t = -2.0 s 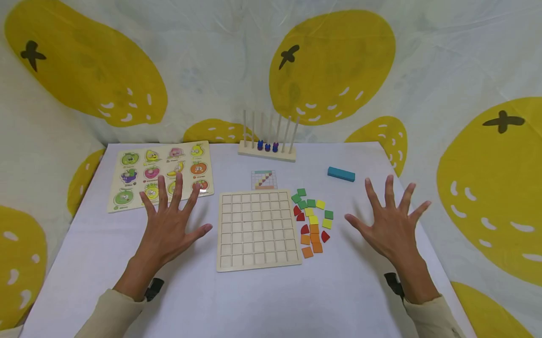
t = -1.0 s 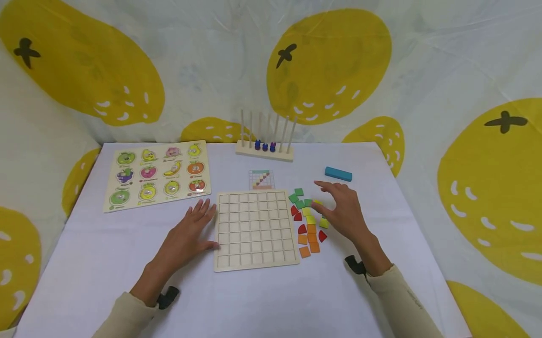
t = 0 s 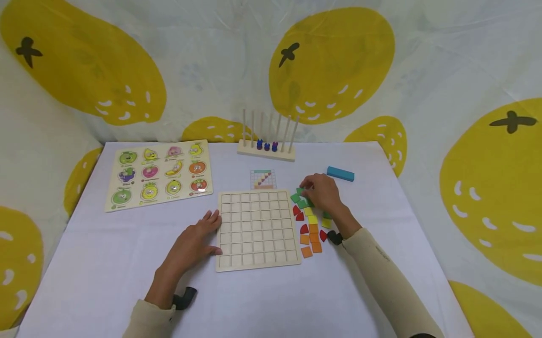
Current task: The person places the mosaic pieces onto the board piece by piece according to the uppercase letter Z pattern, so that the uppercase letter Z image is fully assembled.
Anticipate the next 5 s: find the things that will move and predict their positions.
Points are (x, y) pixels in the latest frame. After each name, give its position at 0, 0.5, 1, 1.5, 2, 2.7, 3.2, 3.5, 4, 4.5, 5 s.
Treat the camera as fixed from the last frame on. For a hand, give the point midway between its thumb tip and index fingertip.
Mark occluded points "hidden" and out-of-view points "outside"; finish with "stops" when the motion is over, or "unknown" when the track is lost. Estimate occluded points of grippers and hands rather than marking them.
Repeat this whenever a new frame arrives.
green square tile: (300, 191) (298, 189) (276, 194) stops
green square tile: (296, 198) (296, 198) (296, 198) (296, 198) (296, 198) (297, 198) (292, 193) (276, 192) (264, 194) stops
right hand: (306, 190) (305, 188) (283, 192) (280, 195) (294, 189) (302, 198) (298, 191) (283, 190) (270, 193) (270, 195) (293, 194)

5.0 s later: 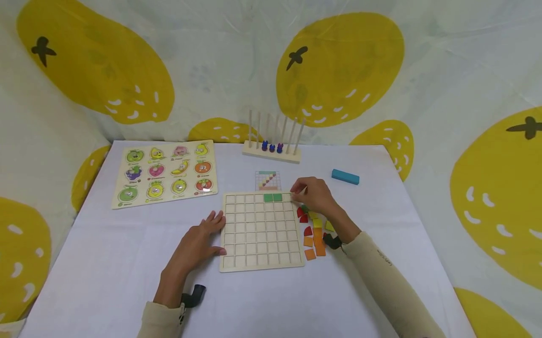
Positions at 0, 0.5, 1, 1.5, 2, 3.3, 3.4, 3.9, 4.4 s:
green square tile: (306, 208) (306, 206) (306, 202) (294, 195) (267, 193) (259, 198) stops
right hand: (297, 196) (310, 207) (311, 203) (299, 194) (273, 193) (290, 193) (298, 194) (320, 204) (316, 200)

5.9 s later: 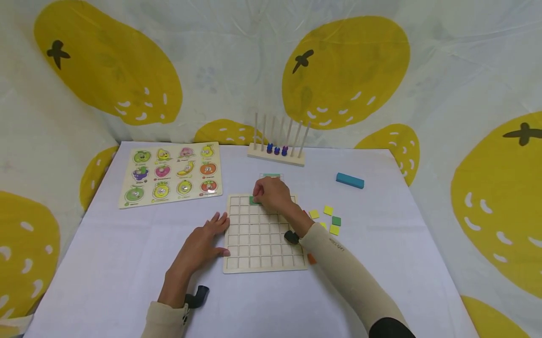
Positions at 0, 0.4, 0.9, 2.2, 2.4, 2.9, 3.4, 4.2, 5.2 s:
green square tile: (336, 221) (336, 221) (336, 221) (334, 221) (328, 216) (296, 201) (266, 196) (245, 200) (244, 201)
right hand: (259, 198) (259, 201) (280, 202) (340, 219) (336, 214) (304, 200) (273, 195) (249, 199) (291, 203)

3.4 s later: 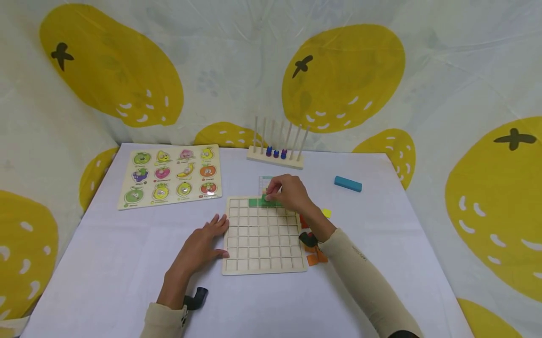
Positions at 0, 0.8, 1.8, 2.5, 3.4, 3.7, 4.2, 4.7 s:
green square tile: (265, 198) (244, 201) stops
red quarter-circle tile: (303, 217) (303, 217) (303, 217) (304, 209) (304, 205) (305, 203) (298, 203) (281, 209)
right hand: (272, 197) (249, 201) (290, 205) (308, 207) (310, 204) (309, 207) (304, 203) (286, 208)

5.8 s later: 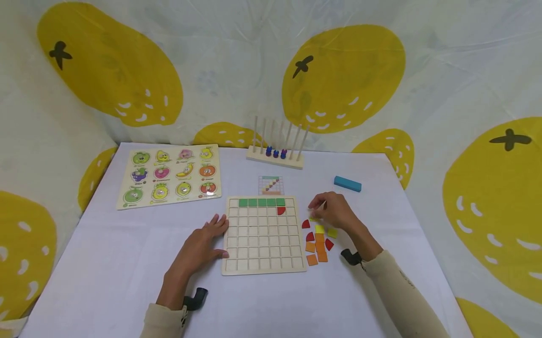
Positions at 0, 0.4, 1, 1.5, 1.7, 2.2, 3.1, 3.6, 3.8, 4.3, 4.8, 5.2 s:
yellow square tile: (313, 216) (314, 218) (298, 210) (275, 208) (273, 209) stops
red quarter-circle tile: (306, 224) (306, 224) (306, 224) (306, 224) hidden hidden (305, 224) (306, 219) (306, 218) (305, 217) (305, 215) (301, 210)
right hand: (316, 212) (317, 217) (303, 209) (279, 207) (276, 208) (277, 211) (310, 225) (311, 218) (311, 217) (311, 219) (311, 218) (306, 212)

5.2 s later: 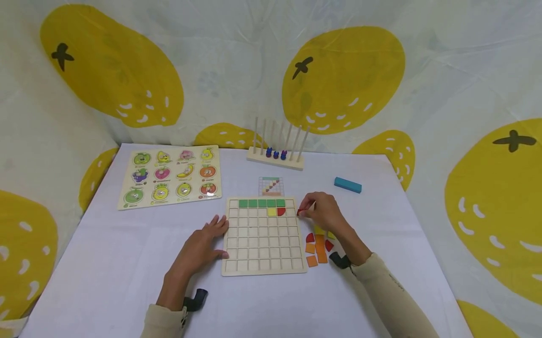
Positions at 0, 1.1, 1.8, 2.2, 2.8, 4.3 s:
red quarter-circle tile: (301, 211) (272, 221) (272, 221) (272, 221) (272, 221) hidden
yellow square tile: (327, 215) (327, 215) (326, 214) (326, 213) (317, 215) (263, 221)
right hand: (306, 213) (276, 221) (311, 211) (330, 213) (323, 214) (266, 222)

